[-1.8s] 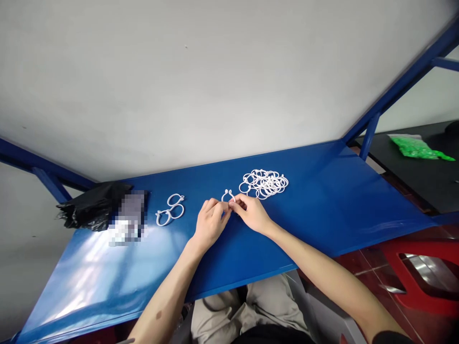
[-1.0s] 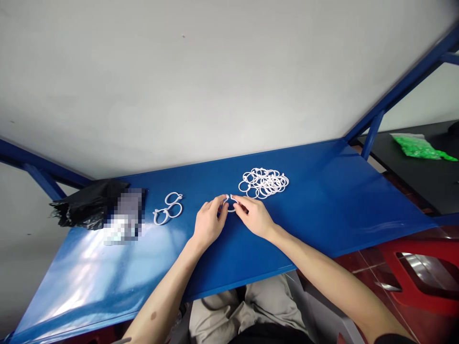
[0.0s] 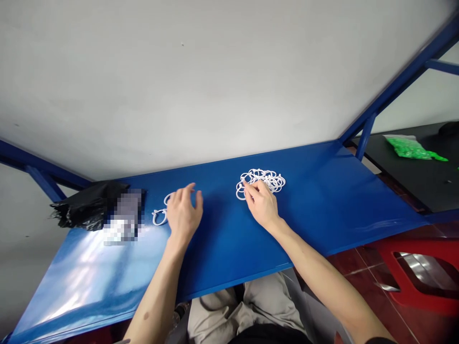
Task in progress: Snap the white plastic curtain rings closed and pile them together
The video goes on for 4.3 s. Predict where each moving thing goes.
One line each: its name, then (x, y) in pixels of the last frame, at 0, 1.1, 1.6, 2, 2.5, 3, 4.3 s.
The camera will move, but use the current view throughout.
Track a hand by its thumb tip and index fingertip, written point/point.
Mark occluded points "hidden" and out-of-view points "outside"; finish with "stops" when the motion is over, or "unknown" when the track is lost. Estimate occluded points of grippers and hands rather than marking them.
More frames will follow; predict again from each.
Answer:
white plastic curtain ring: (171, 199) (225, 205) (226, 203) (226, 204) (227, 203) (279, 177) hidden
white plastic curtain ring: (173, 211) (173, 211) (173, 211) (173, 211) (173, 211) hidden (222, 199)
left hand: (199, 193)/(196, 185) (218, 202)/(222, 199) (222, 202)/(222, 198) (223, 204)/(226, 200) (225, 205)/(227, 199) (191, 203)/(193, 195) (225, 208)/(227, 208)
right hand: (246, 189)/(241, 183) (229, 208)/(227, 200) (231, 205)/(226, 197) (231, 207)/(223, 199) (232, 205)/(223, 197) (280, 173)/(278, 171) (252, 187)/(248, 186)

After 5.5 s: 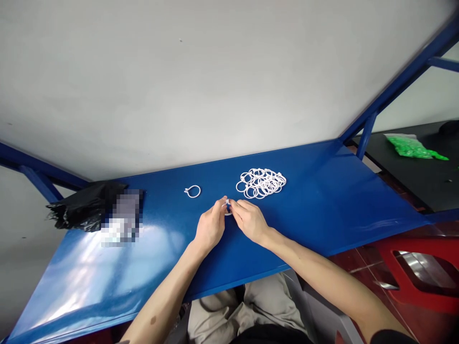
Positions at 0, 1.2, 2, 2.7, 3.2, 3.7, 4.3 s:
white plastic curtain ring: (228, 207) (264, 180) hidden hidden hidden hidden hidden
white plastic curtain ring: (194, 191) (210, 193) (229, 200) (229, 205) (229, 207) (253, 179) hidden
left hand: (224, 207)/(228, 199) (208, 199)/(209, 197) (228, 209)/(227, 207) (225, 204)/(226, 199) (226, 207)/(230, 203) (216, 198)/(211, 189) (217, 199)/(213, 190)
right hand: (232, 207)/(225, 202) (261, 176)/(259, 176) (234, 203)/(230, 196) (233, 205)/(226, 197) (234, 208)/(225, 202) (251, 178)/(250, 178) (260, 207)/(257, 202)

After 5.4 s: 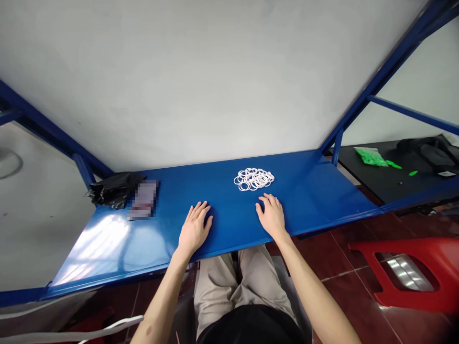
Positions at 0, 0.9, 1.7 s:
left hand: (212, 217)/(212, 207) (211, 217)/(212, 207) (213, 207)/(213, 205)
right hand: (259, 204)/(259, 198) (260, 204)/(260, 200) (248, 193)/(246, 192)

